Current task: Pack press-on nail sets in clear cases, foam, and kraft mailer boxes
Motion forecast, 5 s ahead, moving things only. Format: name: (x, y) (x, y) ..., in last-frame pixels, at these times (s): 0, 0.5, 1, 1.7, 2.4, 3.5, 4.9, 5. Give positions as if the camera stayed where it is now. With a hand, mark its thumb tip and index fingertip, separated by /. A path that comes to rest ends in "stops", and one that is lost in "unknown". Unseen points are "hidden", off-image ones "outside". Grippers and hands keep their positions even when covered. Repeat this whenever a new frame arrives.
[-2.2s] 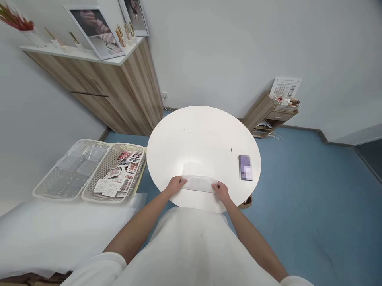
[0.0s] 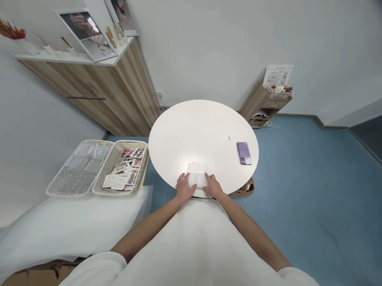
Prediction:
white foam-wrapped nail case: (198, 179) (193, 181) (196, 177) (195, 175) (195, 176) (199, 173) (184, 167) (178, 165)
right hand: (205, 189)/(205, 174) (199, 191)/(198, 175) (191, 194)/(195, 174) (196, 188)/(199, 172) (198, 192)/(194, 179) (203, 170)/(202, 163) (190, 174)/(189, 167) (184, 172)/(184, 164)

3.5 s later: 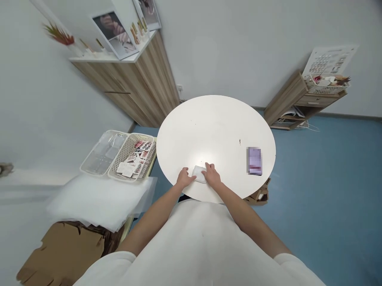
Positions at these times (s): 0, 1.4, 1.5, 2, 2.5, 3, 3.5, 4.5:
white foam-wrapped nail case: (199, 174) (185, 166) (180, 163) (169, 152) (166, 148) stops
kraft mailer box: (63, 253) (63, 253) (63, 253) (63, 253) (63, 253) (63, 253) (63, 253) (80, 247)
left hand: (196, 177)/(188, 169) (180, 171)/(180, 168) (176, 169)/(176, 165) (164, 161)/(165, 153) (163, 158)/(162, 148) (165, 159)/(159, 147) (164, 176)/(162, 168) (103, 261)/(86, 259)
right hand: (204, 172)/(205, 164) (189, 175)/(190, 166) (183, 172)/(186, 163) (170, 161)/(173, 153) (169, 156)/(171, 148) (166, 160)/(171, 147) (170, 172)/(174, 158) (99, 264)/(99, 251)

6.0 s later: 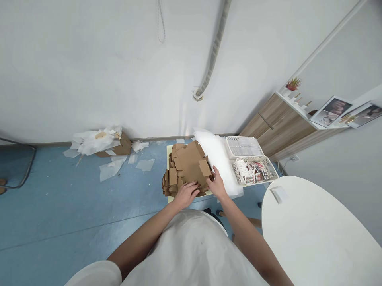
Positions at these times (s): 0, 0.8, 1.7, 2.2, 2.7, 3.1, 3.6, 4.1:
kraft mailer box: (191, 165) (212, 180) (286, 236) (281, 247) (293, 250) (291, 248) (280, 244) (278, 242)
right hand: (207, 177)/(214, 166) (242, 193)/(244, 184) outside outside (299, 285)/outside outside (328, 276)/(323, 275) (324, 278)/(315, 272)

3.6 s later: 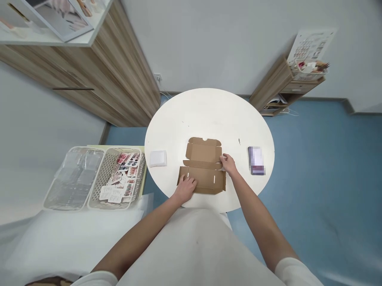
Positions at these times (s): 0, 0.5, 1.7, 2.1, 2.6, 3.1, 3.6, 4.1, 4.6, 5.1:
kraft mailer box: (202, 169) (203, 169) (195, 181) (194, 182) (193, 181) (191, 182) (191, 182) (196, 182) stops
left hand: (192, 190)/(198, 183) (195, 189)/(198, 166) (175, 190)/(179, 179) (177, 189)/(181, 182) (180, 193)/(178, 180) (177, 191)/(177, 186) (180, 195)/(177, 181) (181, 203)/(184, 175) (184, 203)/(186, 176) (184, 204)/(186, 175)
right hand: (221, 158)/(222, 155) (221, 164)/(218, 167) (204, 203)/(203, 179) (203, 202)/(203, 180) (201, 202)/(201, 179) (197, 210)/(198, 181) (195, 210)/(198, 180) (205, 197)/(218, 178) (213, 190)/(212, 184) (212, 191)/(212, 189)

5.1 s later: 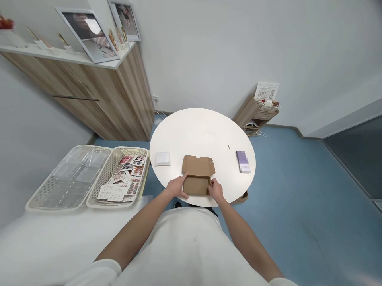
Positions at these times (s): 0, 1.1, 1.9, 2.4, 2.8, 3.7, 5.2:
white foam-wrapped nail case: (162, 158) (162, 158) (162, 158) (162, 158) (163, 159) (200, 147) (211, 168)
kraft mailer box: (197, 176) (210, 163) (212, 157) (213, 157) (213, 157) (213, 157) (214, 161)
left hand: (187, 199)/(188, 174) (197, 174)/(195, 171) (202, 169)/(196, 167) (183, 167)/(180, 165) (159, 161)/(155, 159) (195, 151)/(194, 146) (200, 146)/(198, 152)
right hand: (210, 187)/(210, 185) (223, 177)/(219, 175) (223, 172)/(222, 170) (218, 174)/(218, 168) (174, 161)/(174, 159) (205, 154)/(205, 149) (234, 154)/(224, 157)

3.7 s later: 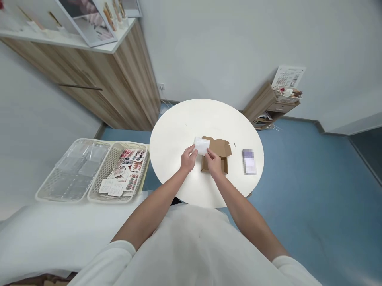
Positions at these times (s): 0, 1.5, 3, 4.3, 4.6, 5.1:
white foam-wrapped nail case: (202, 146) (213, 168) hidden hidden hidden hidden
kraft mailer box: (218, 156) (217, 160) (212, 170) stops
left hand: (195, 150)/(195, 144) (202, 144)/(200, 149) (203, 176)/(198, 165) (200, 170)/(201, 163) (200, 172)/(202, 164) (203, 171)/(199, 166)
right hand: (206, 154)/(207, 148) (240, 154)/(228, 156) (224, 176)/(222, 168) (229, 171)/(225, 165) (228, 174)/(223, 169) (226, 171)/(224, 167)

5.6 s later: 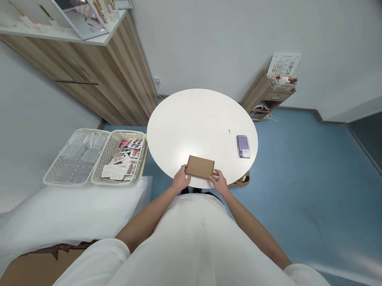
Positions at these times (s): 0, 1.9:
kraft mailer box: (200, 167) (275, 172)
right hand: (211, 177)/(213, 170) (287, 178)/(287, 177)

